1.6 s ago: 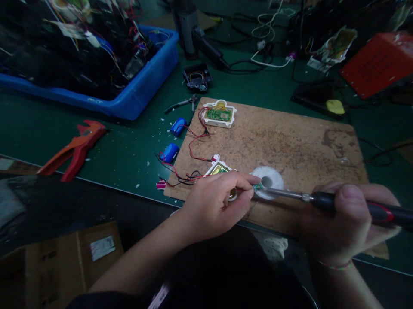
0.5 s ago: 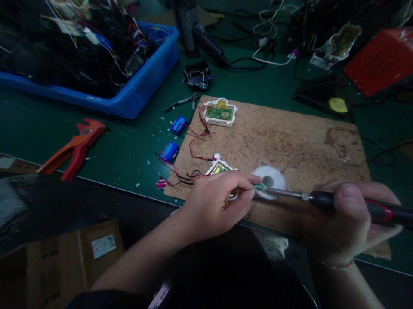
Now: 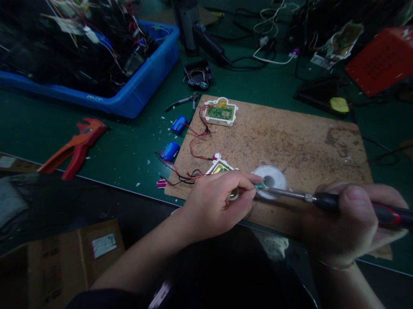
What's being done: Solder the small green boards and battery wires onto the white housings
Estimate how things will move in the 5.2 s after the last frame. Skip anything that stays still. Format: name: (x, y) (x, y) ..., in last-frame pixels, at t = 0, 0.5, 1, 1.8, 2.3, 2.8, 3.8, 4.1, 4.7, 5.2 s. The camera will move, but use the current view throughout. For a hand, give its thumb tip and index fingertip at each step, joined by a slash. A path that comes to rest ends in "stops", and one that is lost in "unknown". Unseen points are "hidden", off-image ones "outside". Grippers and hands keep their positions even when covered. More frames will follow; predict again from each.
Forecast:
black and red soldering iron: (332, 203) (330, 203) (332, 203) (331, 202) (336, 204) (331, 203) (331, 203) (330, 203) (333, 204) (342, 204)
right hand: (341, 194)/(341, 200) (339, 197)/(340, 203) (342, 195)/(339, 201) (338, 194)/(340, 201) (347, 198)/(351, 203) (336, 192)/(339, 201) (339, 194)/(339, 200) (340, 196)/(342, 202) (343, 198)/(344, 204) (363, 198)/(358, 202)

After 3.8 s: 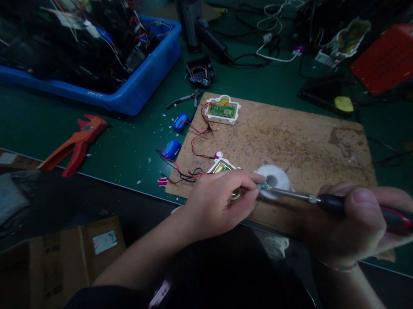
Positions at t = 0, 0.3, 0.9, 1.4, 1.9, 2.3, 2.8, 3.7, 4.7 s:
black and red soldering iron: (336, 203) (336, 204) (338, 205) (347, 205) (327, 189) (311, 176) (309, 175) (304, 176) (304, 176)
left hand: (252, 193)/(254, 197) (251, 194)/(254, 197) (251, 194)/(254, 197) (252, 194)/(254, 197) (253, 195)/(255, 199) (257, 199)/(263, 198) (220, 187)/(224, 187) (225, 186)/(227, 184) (227, 190)/(233, 188)
right hand: (345, 195)/(344, 201) (347, 196)/(348, 203) (349, 199)/(350, 205) (370, 199)/(365, 203) unknown

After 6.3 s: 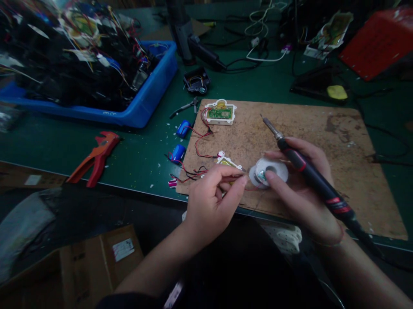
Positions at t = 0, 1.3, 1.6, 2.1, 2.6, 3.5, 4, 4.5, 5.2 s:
black and red soldering iron: (299, 162) (303, 165) (303, 165) (344, 155) (342, 161) (338, 171) (333, 173) stops
short red wire: (244, 176) (259, 179) stops
left hand: (245, 180)/(244, 175) (257, 182)/(260, 181) (261, 184)/(262, 185) (259, 184)/(262, 188) (259, 184)/(261, 187) (257, 186)/(260, 186) stops
right hand: (263, 177)/(287, 140) (267, 178)/(291, 142) (269, 180)/(293, 142) (325, 158)/(343, 133) unknown

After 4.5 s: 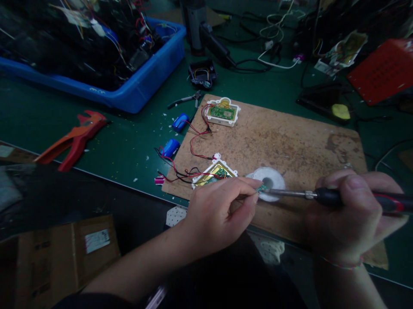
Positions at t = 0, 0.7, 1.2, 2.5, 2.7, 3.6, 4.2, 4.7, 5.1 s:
black and red soldering iron: (334, 197) (335, 197) (333, 198) (336, 199) (333, 199) (335, 199) (338, 200) (321, 187) (310, 178)
right hand: (339, 183)/(341, 197) (343, 184)/(345, 197) (344, 181)/(344, 198) (346, 186)/(348, 199) (342, 187)/(344, 200) (343, 185)/(345, 198) (350, 188)/(352, 199) unknown

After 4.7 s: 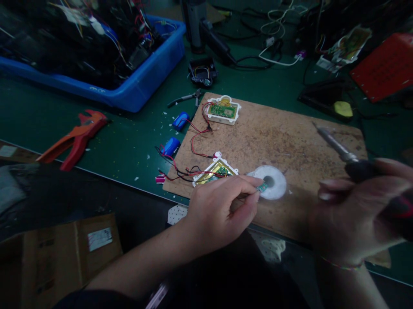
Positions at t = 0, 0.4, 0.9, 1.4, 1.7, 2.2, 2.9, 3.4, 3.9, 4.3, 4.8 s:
black and red soldering iron: (324, 186) (312, 177) (307, 175) (308, 181) (304, 178) (296, 173) (296, 174) (308, 184) (309, 184) (309, 183) (312, 182)
white solder spool: (268, 182) (269, 182) (266, 184) (264, 185) (262, 185) (260, 183) (260, 183) (267, 182) stops
short red wire: (256, 191) (257, 193) (251, 197) (248, 201) (248, 201) (248, 201) hidden hidden hidden hidden hidden
short yellow wire: hidden hidden hidden hidden (226, 190) (236, 213) (237, 193) (248, 187) (246, 190) (246, 193) (248, 196)
left hand: (252, 195)/(255, 197) (254, 196)/(256, 198) (238, 208)/(244, 207) (216, 185)/(221, 182) (230, 192)/(233, 189) (222, 224)/(233, 223) (231, 199)/(238, 193) (252, 190)/(255, 194) (252, 192)/(252, 196) (252, 194)/(254, 198) (254, 196)/(254, 201)

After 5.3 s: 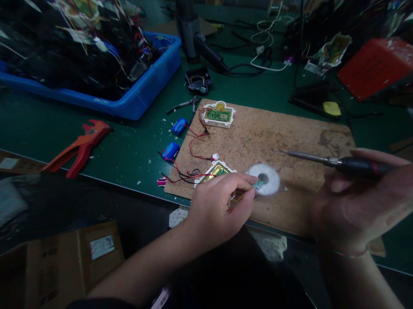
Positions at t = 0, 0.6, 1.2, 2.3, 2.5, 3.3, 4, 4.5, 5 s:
black and red soldering iron: (316, 178) (337, 181) (324, 188) (322, 188) (322, 189) (339, 175) (294, 174) stops
left hand: (250, 192)/(252, 196) (250, 192)/(252, 195) (249, 192)/(251, 194) (249, 193)/(251, 194) (249, 193)/(251, 194) (248, 193)/(251, 194) (238, 189)/(237, 183) (226, 179)/(225, 174) (237, 180)/(234, 181)

